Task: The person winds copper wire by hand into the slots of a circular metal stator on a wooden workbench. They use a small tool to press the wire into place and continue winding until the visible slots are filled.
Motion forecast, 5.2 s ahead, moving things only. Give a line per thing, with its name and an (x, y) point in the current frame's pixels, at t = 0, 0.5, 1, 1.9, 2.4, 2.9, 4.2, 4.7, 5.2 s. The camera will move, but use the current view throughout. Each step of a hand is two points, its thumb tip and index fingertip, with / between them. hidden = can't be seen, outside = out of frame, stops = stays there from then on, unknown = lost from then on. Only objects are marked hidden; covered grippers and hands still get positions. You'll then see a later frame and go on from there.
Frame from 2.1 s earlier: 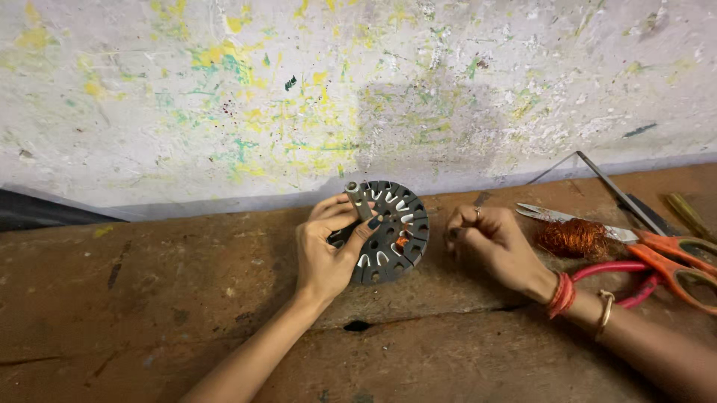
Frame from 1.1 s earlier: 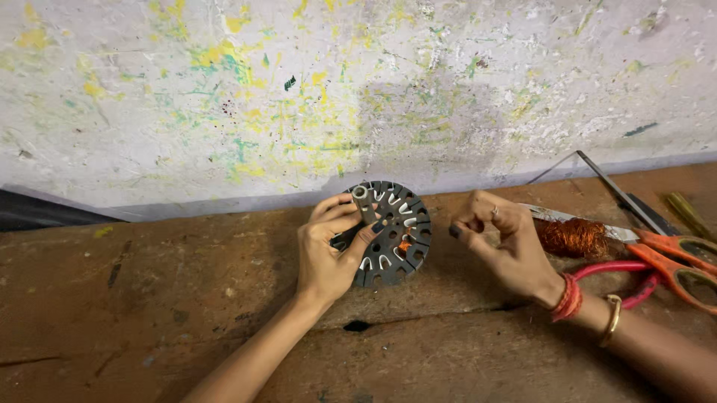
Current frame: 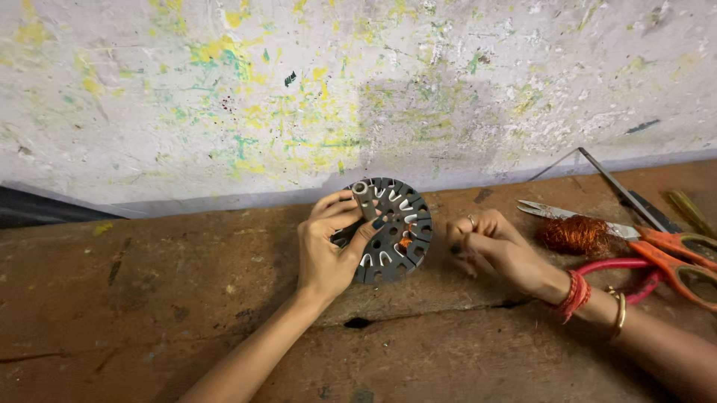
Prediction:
right hand: (461, 240)/(467, 260) (446, 228)/(439, 214) (456, 222)/(448, 216) (452, 235)/(447, 219) (456, 226)/(447, 212) (463, 243)/(455, 239) (486, 208)/(481, 218) (506, 167)/(498, 161) (445, 238)/(430, 216)

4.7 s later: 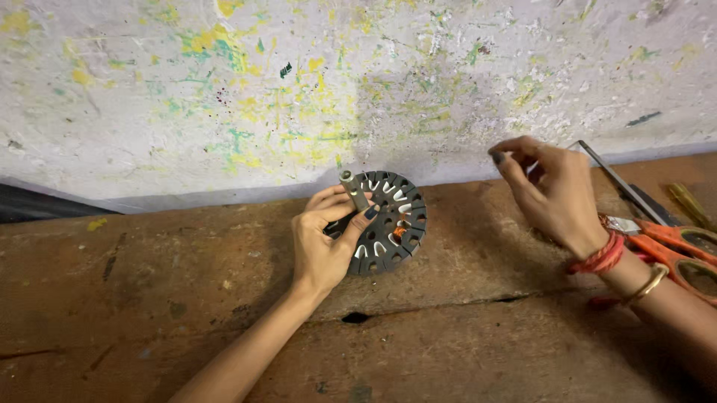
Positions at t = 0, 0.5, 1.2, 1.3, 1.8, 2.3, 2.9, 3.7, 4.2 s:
right hand: (505, 161)/(497, 155) (444, 232)/(429, 210) (449, 221)/(434, 221) (455, 217)/(441, 213) (472, 223)/(458, 236) (445, 230)/(448, 237) (442, 227)/(445, 224) (467, 221)/(450, 228) (451, 227)/(451, 244)

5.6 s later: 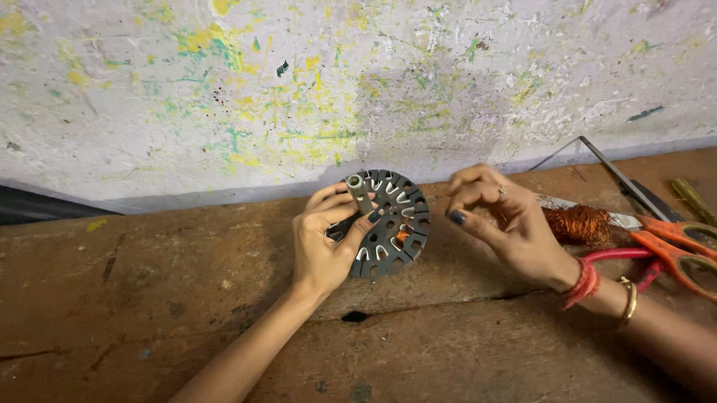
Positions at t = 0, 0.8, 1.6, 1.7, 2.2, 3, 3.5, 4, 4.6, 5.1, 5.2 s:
right hand: (457, 221)/(450, 215) (452, 227)/(445, 216) (456, 220)/(454, 221) (456, 230)/(450, 225) (469, 241)/(457, 249) (457, 212)/(452, 204) (463, 235)/(452, 238) (457, 240)/(452, 248) (450, 222)/(446, 210) (457, 221)/(454, 214) (457, 230)/(452, 226)

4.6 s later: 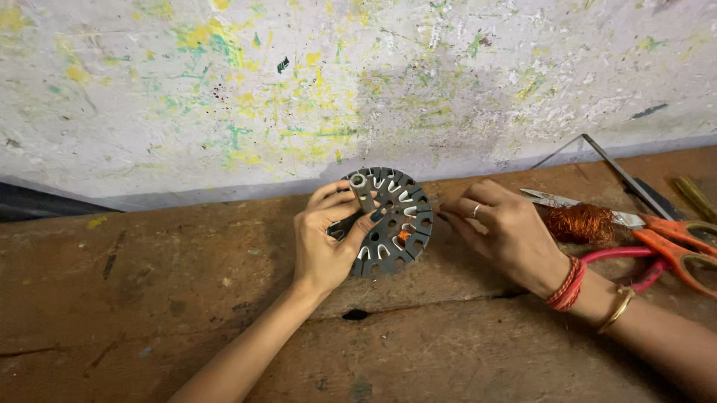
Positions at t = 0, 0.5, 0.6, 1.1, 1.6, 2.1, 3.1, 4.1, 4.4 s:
right hand: (451, 220)/(447, 208) (458, 219)/(455, 212) (458, 228)/(453, 224) (462, 236)/(455, 246) (449, 235)/(435, 216) (459, 209)/(454, 209) (460, 243)/(462, 255) (453, 221)/(454, 213) (458, 212)/(458, 206)

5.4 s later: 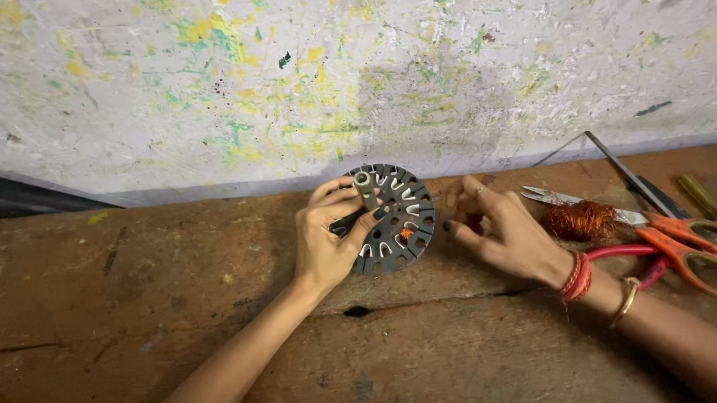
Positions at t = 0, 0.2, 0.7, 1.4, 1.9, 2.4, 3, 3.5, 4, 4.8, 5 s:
circular slotted metal stator with shaft: (382, 219) (381, 220) (381, 219) (381, 220) (378, 219) (365, 217) (333, 214) (328, 215) (328, 214) (331, 208) (331, 208)
spool of copper wire: (580, 219) (580, 219) (580, 219) (580, 219) (580, 219) (580, 219) (580, 219) (580, 219) (545, 212) (476, 176) (465, 179)
left hand: (378, 214)/(377, 198) (377, 214)/(375, 199) (378, 215)/(377, 200) (378, 214)/(375, 198) (378, 212)/(374, 199) (357, 212)/(359, 204) (335, 217)/(337, 205) (352, 207)/(351, 196) (352, 204)/(347, 162) (423, 226)/(424, 193) (443, 187)/(432, 145)
right hand: (459, 225)/(457, 212) (451, 220)/(441, 207) (455, 218)/(451, 207) (460, 210)/(457, 202) (463, 242)/(483, 251) (445, 268)/(446, 268) (439, 283)/(419, 263) (467, 200)/(445, 183) (548, 224)/(534, 198) (459, 195)/(477, 121) (452, 205)/(460, 134)

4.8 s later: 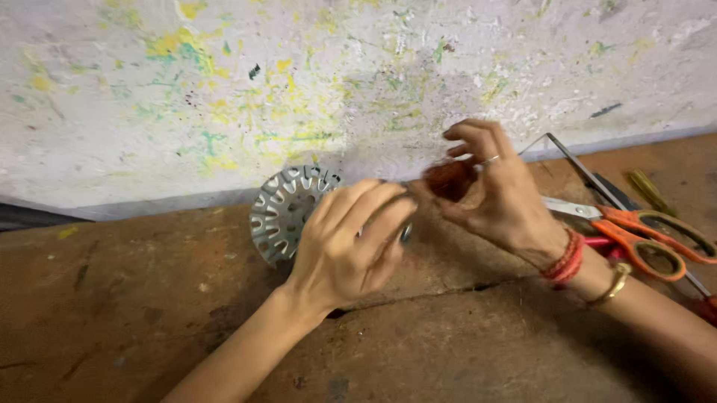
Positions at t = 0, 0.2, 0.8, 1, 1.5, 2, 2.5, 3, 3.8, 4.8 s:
spool of copper wire: (450, 179) (440, 182) (435, 189) (434, 184) (417, 121) (411, 107) (407, 132) (423, 99) (408, 128) (387, 94)
left hand: (402, 229)/(403, 197) (421, 191)/(409, 151) (365, 184)/(384, 157) (404, 183)/(400, 154) (414, 126)/(418, 90) (411, 112)/(414, 93) (409, 155)/(416, 114) (417, 118)/(418, 89) (390, 138)/(425, 122) (390, 112)/(388, 80)
right hand: (438, 198)/(450, 126) (430, 208)/(435, 139) (428, 211)/(431, 149) (420, 203)/(424, 141) (421, 155)/(437, 45) (427, 145)/(419, 154) (451, 121)/(446, 113) (448, 113)/(440, 127) (475, 111)/(469, 121) (433, 151)/(419, 156)

